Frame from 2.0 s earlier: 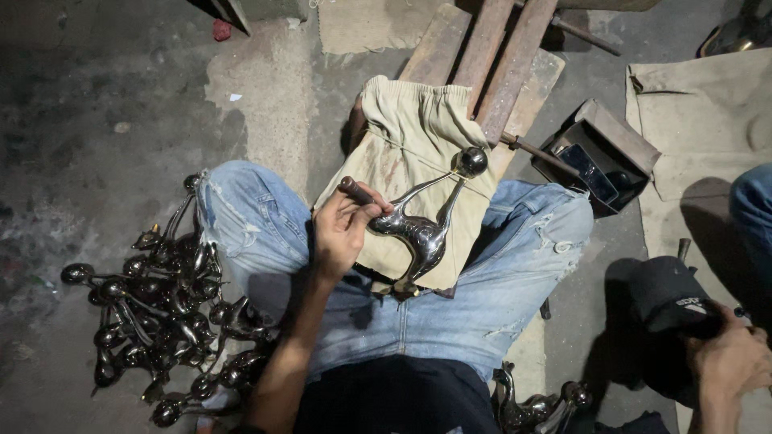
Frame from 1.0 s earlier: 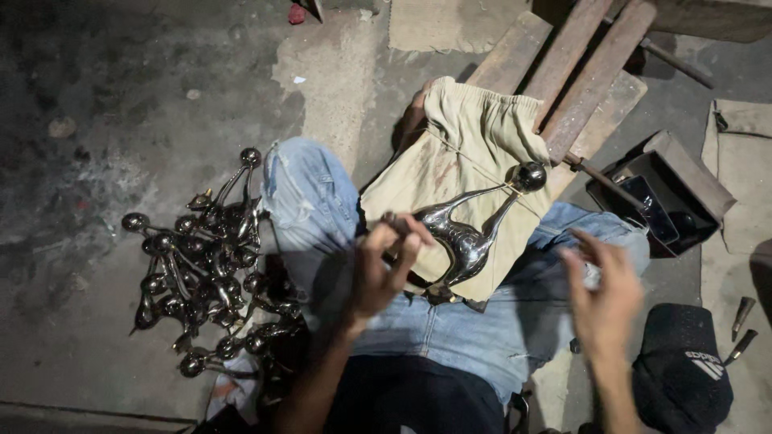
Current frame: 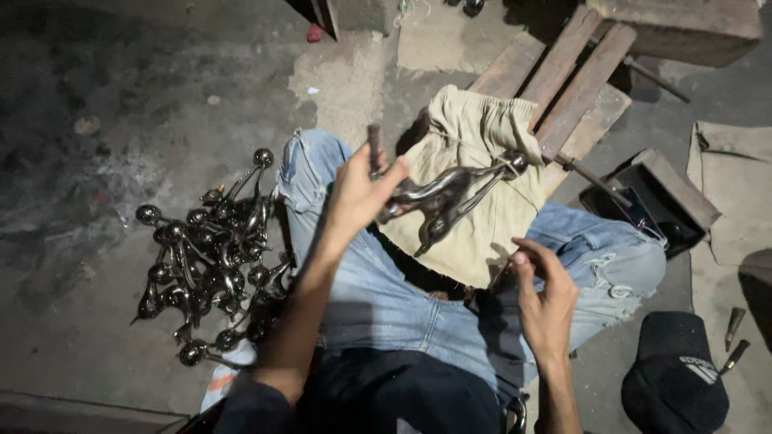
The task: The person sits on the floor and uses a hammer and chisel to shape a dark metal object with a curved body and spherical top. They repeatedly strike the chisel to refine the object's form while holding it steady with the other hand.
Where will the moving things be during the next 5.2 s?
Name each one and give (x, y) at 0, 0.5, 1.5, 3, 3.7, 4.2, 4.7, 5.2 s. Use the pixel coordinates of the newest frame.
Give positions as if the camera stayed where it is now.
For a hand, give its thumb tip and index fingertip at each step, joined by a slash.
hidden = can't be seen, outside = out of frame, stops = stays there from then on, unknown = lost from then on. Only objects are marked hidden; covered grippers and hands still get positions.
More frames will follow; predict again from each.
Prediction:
dark shiny metal figurine with ball top: (444, 199) (451, 219) (468, 237) stops
steel chisel: (375, 151) (366, 217) (423, 139) (446, 162) (445, 165) (441, 165) (436, 172) (434, 176)
wooden mallet stick: hidden hidden hidden (571, 172) (495, 119) (509, 110) (467, 151) (475, 154)
left hand: (408, 161)/(386, 167) (388, 219)/(378, 229) (431, 161)/(431, 139) (431, 173)/(448, 150) (428, 182)/(444, 157) (428, 186)/(438, 162) (430, 193)/(432, 171) (424, 198)/(430, 177)
right hand: (520, 255)/(520, 242) (519, 260)/(520, 245) (498, 241)/(507, 235) (553, 171)/(561, 156) (477, 141)/(490, 106) (497, 156)/(496, 115) (487, 173)/(475, 124) (487, 176)/(473, 130)

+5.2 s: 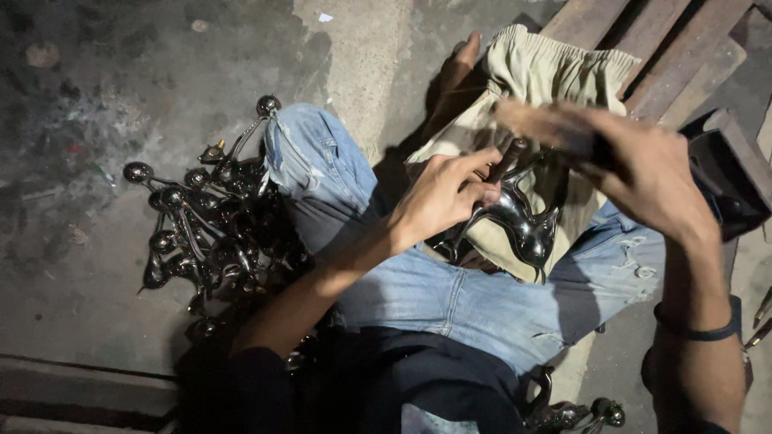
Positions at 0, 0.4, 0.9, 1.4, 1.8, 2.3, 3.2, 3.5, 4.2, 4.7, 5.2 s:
steel chisel: (507, 160) (511, 172) (512, 182) (509, 185) (509, 193) (503, 195) (502, 203) (485, 210) (585, 181) (597, 190) (598, 191)
wooden mallet stick: (564, 134) (559, 146) (584, 139) (598, 121) (599, 147) (616, 161) (658, 196) (654, 221) (693, 252) (738, 206) (648, 205)
left hand: (490, 187)/(500, 161) (484, 190)/(500, 165) (495, 204)/(502, 173) (492, 206)/(501, 173) (495, 215)/(504, 186) (488, 218)/(506, 196) (478, 229)/(510, 210) (487, 224)/(499, 204) (563, 209)/(588, 176) (569, 208)/(601, 176) (568, 212)/(602, 181)
right hand: (575, 164)/(568, 101) (580, 168)/(577, 112) (573, 178)/(583, 109) (584, 179)/(576, 122) (589, 191)/(594, 133) (594, 200)/(590, 147) (609, 223)/(633, 184) (617, 254)/(662, 216) (642, 245)/(661, 247) (665, 217)/(745, 193) (626, 231)/(679, 182)

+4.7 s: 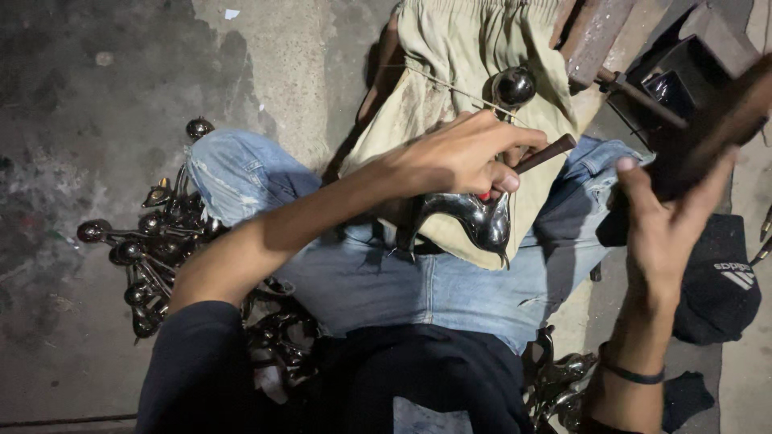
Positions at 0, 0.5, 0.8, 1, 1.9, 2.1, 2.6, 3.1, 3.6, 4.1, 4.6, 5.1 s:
steel chisel: (542, 157) (541, 159) (544, 163) (544, 167) (551, 187) (551, 187) (545, 186) (542, 158) (525, 136) (495, 131) (477, 138) (451, 185)
wooden mallet stick: (697, 147) (599, 163) (637, 166) (636, 174) (629, 202) (620, 204) (592, 201) (630, 166) (670, 107) (598, 93) (550, 103) (545, 129)
left hand: (514, 184)/(545, 139) (512, 189)/(544, 146) (510, 193)/(551, 155) (509, 194)/(551, 160) (510, 198)/(551, 187) (510, 198)/(552, 186) (502, 194)/(543, 176) (504, 182)/(539, 150) (497, 163)/(514, 130) (486, 166)/(488, 127) (479, 162)/(476, 140) (468, 183)/(450, 178)
right hand: (621, 172)/(703, 132) (580, 196)/(627, 132) (584, 197)/(652, 136) (587, 208)/(661, 151) (577, 227)/(640, 188) (582, 228)/(646, 185) (562, 225)/(617, 181) (579, 197)/(645, 139) (602, 166)/(633, 94) (592, 142)/(583, 62) (597, 129)/(550, 56) (587, 105)/(494, 82)

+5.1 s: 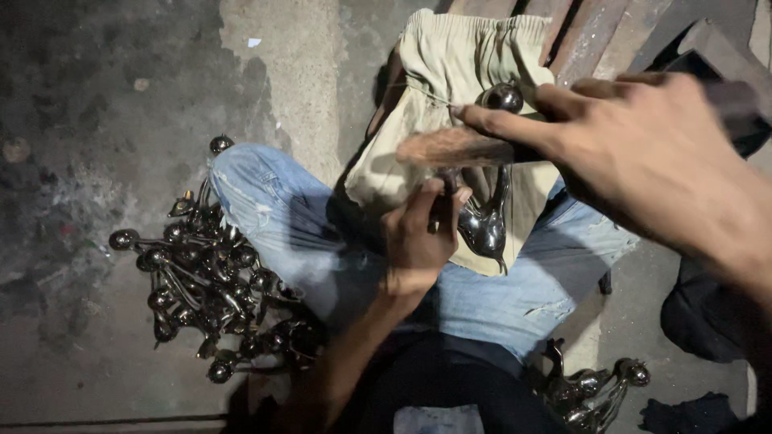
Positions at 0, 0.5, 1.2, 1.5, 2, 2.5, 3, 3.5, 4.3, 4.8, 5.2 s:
steel chisel: (448, 193) (452, 148) (520, 152) (522, 157) (509, 165) (476, 172) (486, 159) (498, 151) (529, 172) stops
wooden mallet stick: (531, 139) (657, 124) (692, 130) (586, 139) (576, 131) (541, 143) (614, 135) (711, 104) (586, 153) (691, 242) (695, 161)
left hand: (464, 190)/(447, 187) (463, 173)/(463, 146) (498, 183)/(516, 146) (501, 183)/(516, 145) (490, 190)/(502, 158) (483, 198)/(485, 168) (485, 189)/(472, 144) (495, 181)/(502, 151) (500, 192)/(524, 160) (503, 192)/(527, 154) (508, 198)/(534, 159)
right hand: (569, 116)/(482, 97) (603, 161)/(649, 122) (606, 183)/(625, 177) (585, 177)/(603, 155) (596, 177)/(605, 138) (609, 172)/(592, 114) (575, 184)/(605, 160) (617, 164)/(643, 144) (578, 192)/(611, 157) (710, 226)/(697, 206) (609, 189)/(632, 187)

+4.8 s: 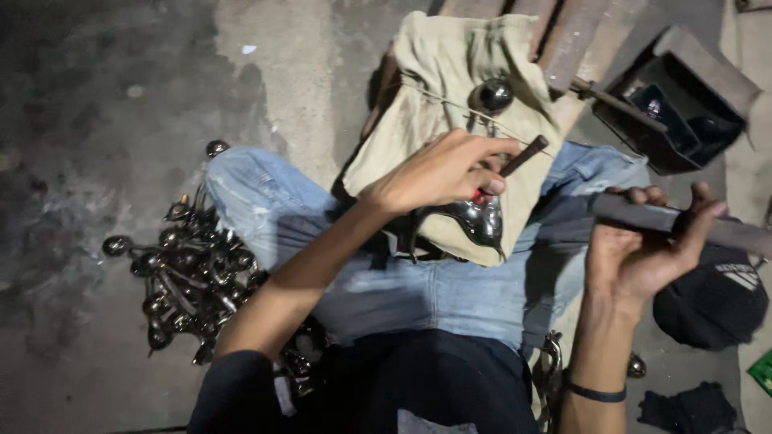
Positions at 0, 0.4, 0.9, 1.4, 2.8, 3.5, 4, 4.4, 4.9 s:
steel chisel: (522, 157) (527, 159) (530, 166) (534, 171) (518, 155) (527, 168) (522, 165) (501, 161) (472, 173)
wooden mallet stick: (682, 224) (681, 146) (642, 128) (633, 163) (634, 181) (648, 154) (671, 165) (572, 150) (664, 95)
left hand: (500, 182)/(521, 145) (504, 188)/(528, 150) (505, 190)/(530, 150) (504, 195)/(533, 163) (490, 177)/(518, 146) (495, 188)/(527, 159) (476, 175)/(510, 155) (459, 188)/(487, 159) (454, 191)/(466, 170)
right hand: (699, 207)/(684, 190) (601, 177)/(622, 174) (584, 183)/(610, 160) (573, 207)/(606, 174) (571, 200)/(602, 182) (571, 187)/(613, 159) (608, 167)/(672, 133) (580, 189)/(585, 126) (596, 154)/(662, 77)

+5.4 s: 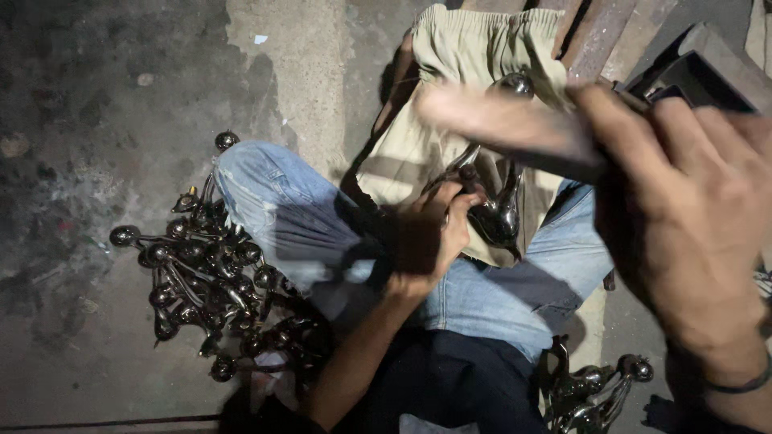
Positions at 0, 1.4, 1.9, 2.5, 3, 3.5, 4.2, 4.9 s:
steel chisel: (468, 181) (545, 168) (549, 172) (553, 204) (551, 185) (554, 201) (542, 193) (515, 176)
wooden mallet stick: (531, 135) (636, 179) (703, 170) (629, 232) (673, 262) (701, 233) (708, 201) (674, 164)
left hand: (468, 200)/(470, 201) (506, 184)/(535, 160) (517, 192)/(550, 166) (513, 202)/(558, 198) (515, 197)/(553, 171) (500, 198)/(554, 187) (505, 200)/(540, 182) (476, 186)/(507, 172)
right hand: (630, 171)/(567, 125) (623, 214)/(641, 155) (626, 219)/(654, 175) (592, 254)/(658, 219) (595, 245)/(612, 240) (613, 224)/(639, 217) (626, 232)/(651, 188) (621, 195)/(657, 130)

